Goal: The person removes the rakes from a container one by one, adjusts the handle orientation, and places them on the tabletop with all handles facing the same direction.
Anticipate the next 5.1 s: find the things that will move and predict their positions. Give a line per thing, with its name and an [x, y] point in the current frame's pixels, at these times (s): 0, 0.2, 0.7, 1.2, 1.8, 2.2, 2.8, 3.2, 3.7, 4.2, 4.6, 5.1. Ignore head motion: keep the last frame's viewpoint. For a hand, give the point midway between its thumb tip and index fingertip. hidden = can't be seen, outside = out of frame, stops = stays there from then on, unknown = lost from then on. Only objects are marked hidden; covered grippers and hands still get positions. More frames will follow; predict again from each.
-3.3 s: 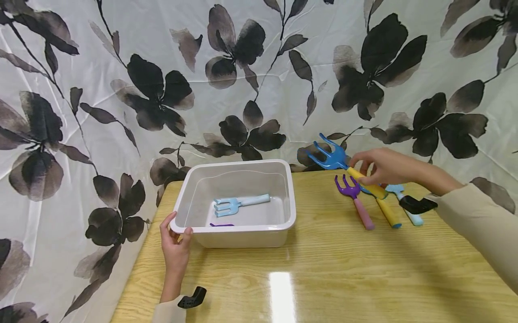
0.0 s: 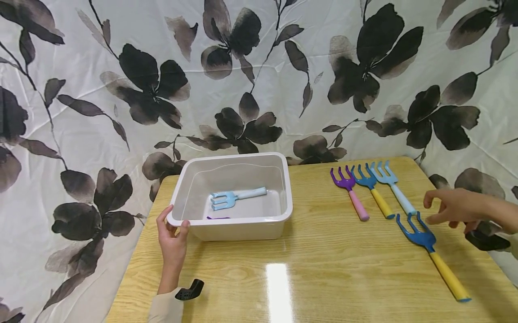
light blue rake: [238, 196] [238, 196] [238, 196] [238, 196] [238, 196] [238, 196] [238, 196] [237, 198] [236, 198] [236, 198] [234, 189] [234, 176]

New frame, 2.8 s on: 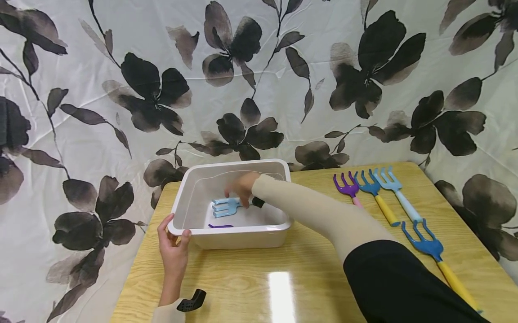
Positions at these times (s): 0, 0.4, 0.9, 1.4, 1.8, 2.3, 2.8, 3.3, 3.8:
light blue rake: [238, 204] [238, 204] [237, 205] [237, 204] [235, 197] [234, 184] [256, 169] [301, 160] [349, 167]
right hand: [243, 203] [252, 205] [253, 203] [253, 203] [248, 197] [249, 185] [269, 172] [314, 164] [361, 174]

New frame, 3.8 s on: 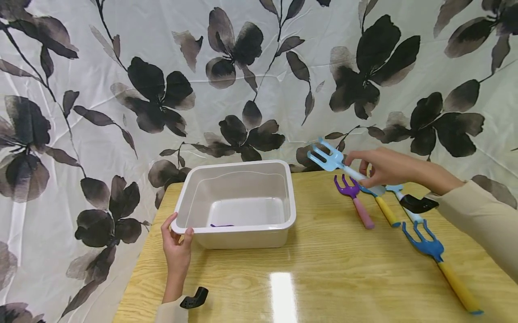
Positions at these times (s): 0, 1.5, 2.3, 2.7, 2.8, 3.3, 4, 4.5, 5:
light blue rake: [347, 170] [409, 247] [411, 263] stops
right hand: [359, 177] [419, 255] [419, 270] [419, 271] [420, 271] [420, 258] [370, 182] [320, 167] [272, 168]

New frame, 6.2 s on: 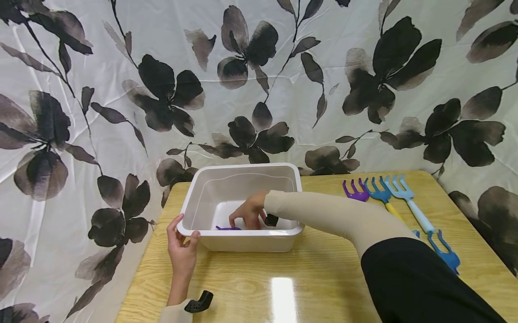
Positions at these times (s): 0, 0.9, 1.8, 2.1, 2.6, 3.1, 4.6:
purple rake with pink handle: [236, 228] [237, 226] [247, 213] [245, 201] [258, 186] [297, 172] [390, 235]
right hand: [248, 233] [257, 236] [255, 215] [254, 204] [267, 188] [306, 176] [395, 239]

